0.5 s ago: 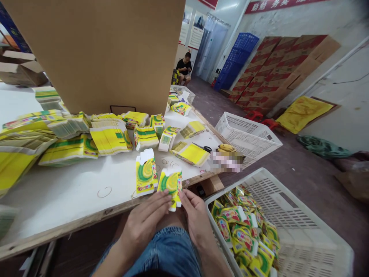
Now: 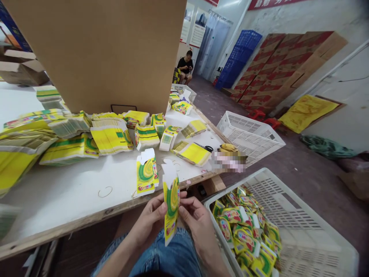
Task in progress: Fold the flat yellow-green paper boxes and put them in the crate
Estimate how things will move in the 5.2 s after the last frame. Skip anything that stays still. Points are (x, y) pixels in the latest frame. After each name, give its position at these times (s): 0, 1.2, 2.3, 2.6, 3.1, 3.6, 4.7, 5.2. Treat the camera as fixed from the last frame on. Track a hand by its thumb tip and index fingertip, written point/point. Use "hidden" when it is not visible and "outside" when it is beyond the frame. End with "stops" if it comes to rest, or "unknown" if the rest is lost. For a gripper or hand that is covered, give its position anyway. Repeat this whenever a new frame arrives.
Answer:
yellow-green paper box: (171, 203) (178, 207) (186, 227) (188, 228) (188, 228) (186, 220) hidden hidden
yellow-green paper box: (146, 172) (146, 172) (146, 172) (146, 172) (146, 172) (146, 172) (146, 175) (166, 182)
left hand: (168, 203)/(180, 193) (179, 201)/(185, 198) (185, 224)/(180, 209) (186, 226)/(181, 209) (188, 221)/(186, 198) (186, 215)/(186, 195) (144, 196)/(148, 175) (154, 203)/(165, 191)
right hand: (178, 207)/(178, 204) (182, 204)/(179, 200) (192, 206)/(187, 208) (195, 206)/(192, 209) (204, 198)/(200, 194) (188, 208)/(189, 194) (186, 200)/(183, 193) (186, 195)/(175, 193)

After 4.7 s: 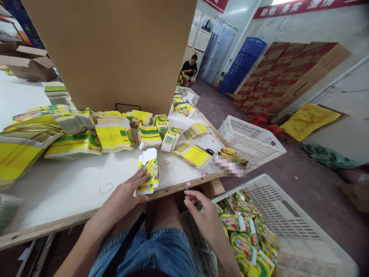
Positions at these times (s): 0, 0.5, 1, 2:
yellow-green paper box: (148, 174) (169, 181) (176, 196) (174, 206)
left hand: (145, 194)/(150, 174) (156, 201)/(168, 190) (172, 199)/(175, 181) (175, 200)/(184, 194)
right hand: (186, 200)/(184, 194) (187, 195)/(177, 193) (183, 200)/(181, 199) (179, 209)/(184, 187)

